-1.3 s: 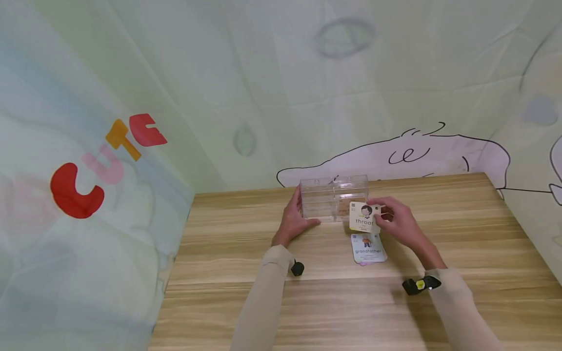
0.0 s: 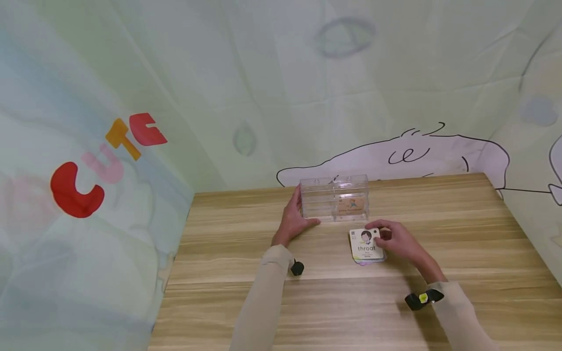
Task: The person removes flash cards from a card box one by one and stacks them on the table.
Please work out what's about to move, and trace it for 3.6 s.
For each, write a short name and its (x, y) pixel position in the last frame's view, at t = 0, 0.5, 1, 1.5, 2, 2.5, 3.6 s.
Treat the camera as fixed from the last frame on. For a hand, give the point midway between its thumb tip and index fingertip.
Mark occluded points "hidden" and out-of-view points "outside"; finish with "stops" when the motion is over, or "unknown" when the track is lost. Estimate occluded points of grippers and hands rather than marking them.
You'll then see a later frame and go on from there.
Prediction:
right hand: (358, 234) (356, 237) (354, 239) (355, 239) (355, 239) (355, 235) (347, 211)

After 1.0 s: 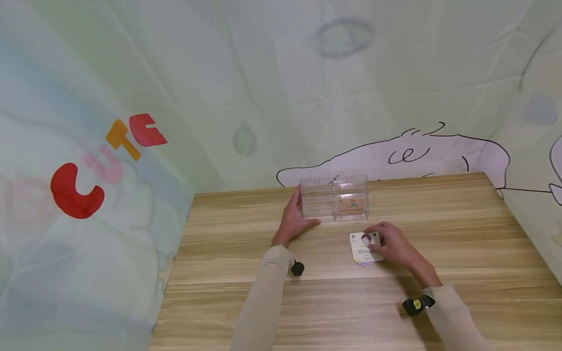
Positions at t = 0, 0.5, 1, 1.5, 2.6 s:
right hand: (355, 239) (355, 239) (355, 239) (356, 235) (347, 211)

